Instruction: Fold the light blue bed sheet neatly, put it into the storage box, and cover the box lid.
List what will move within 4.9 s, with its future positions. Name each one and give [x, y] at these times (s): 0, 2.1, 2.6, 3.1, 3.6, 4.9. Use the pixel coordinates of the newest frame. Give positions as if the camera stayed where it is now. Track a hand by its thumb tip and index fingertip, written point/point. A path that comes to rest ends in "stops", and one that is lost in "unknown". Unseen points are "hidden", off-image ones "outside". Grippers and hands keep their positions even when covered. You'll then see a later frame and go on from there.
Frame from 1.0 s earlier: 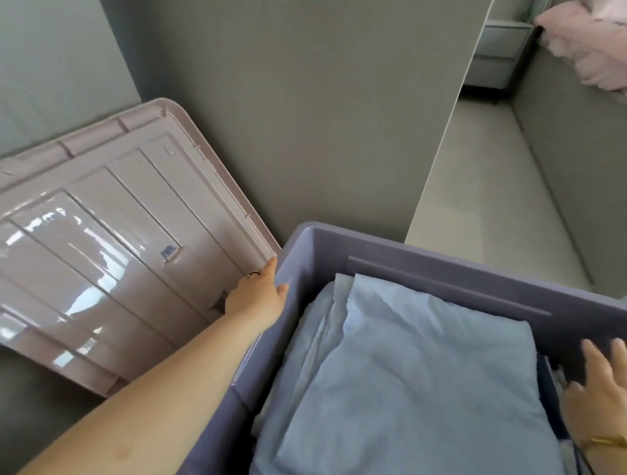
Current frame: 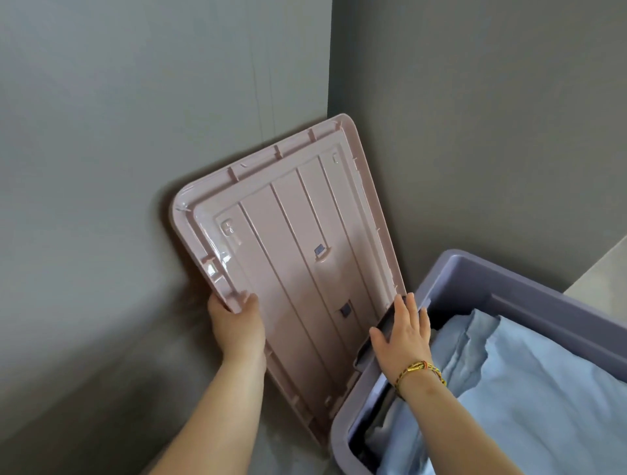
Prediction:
pink plastic box lid: [299, 269] [570, 449] outside outside outside outside
purple storage box: [500, 377] hidden hidden hidden outside outside
left hand: [245, 292]/[220, 283] [410, 312]/[376, 289] [414, 310]/[401, 325] [499, 333]/[488, 296] [606, 420]/[583, 367] [432, 295]/[416, 271]

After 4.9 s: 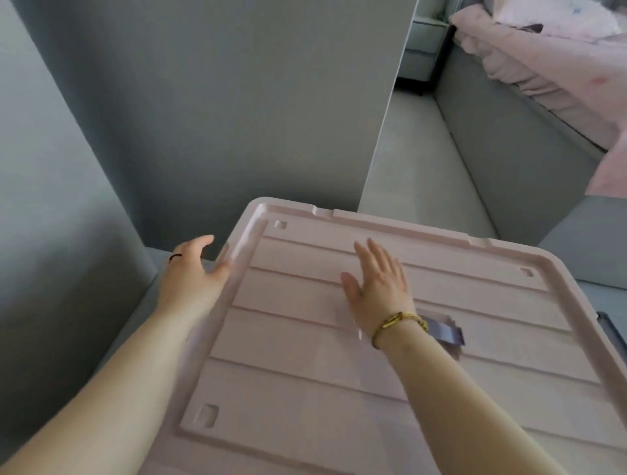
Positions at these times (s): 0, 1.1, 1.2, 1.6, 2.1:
pink plastic box lid: [402, 348] [382, 340] [383, 340] [391, 343] [327, 328]
purple storage box: [614, 335] [216, 259] [218, 258] [218, 258] [330, 361]
left hand: [230, 252]/[214, 232] [226, 273]/[211, 273] [223, 274]/[209, 276] [227, 276]/[208, 271] [156, 254]/[146, 240]
right hand: [346, 264]/[358, 227] [237, 287]/[249, 251] [237, 288]/[249, 251] [290, 274]/[300, 249] [476, 331]/[502, 324]

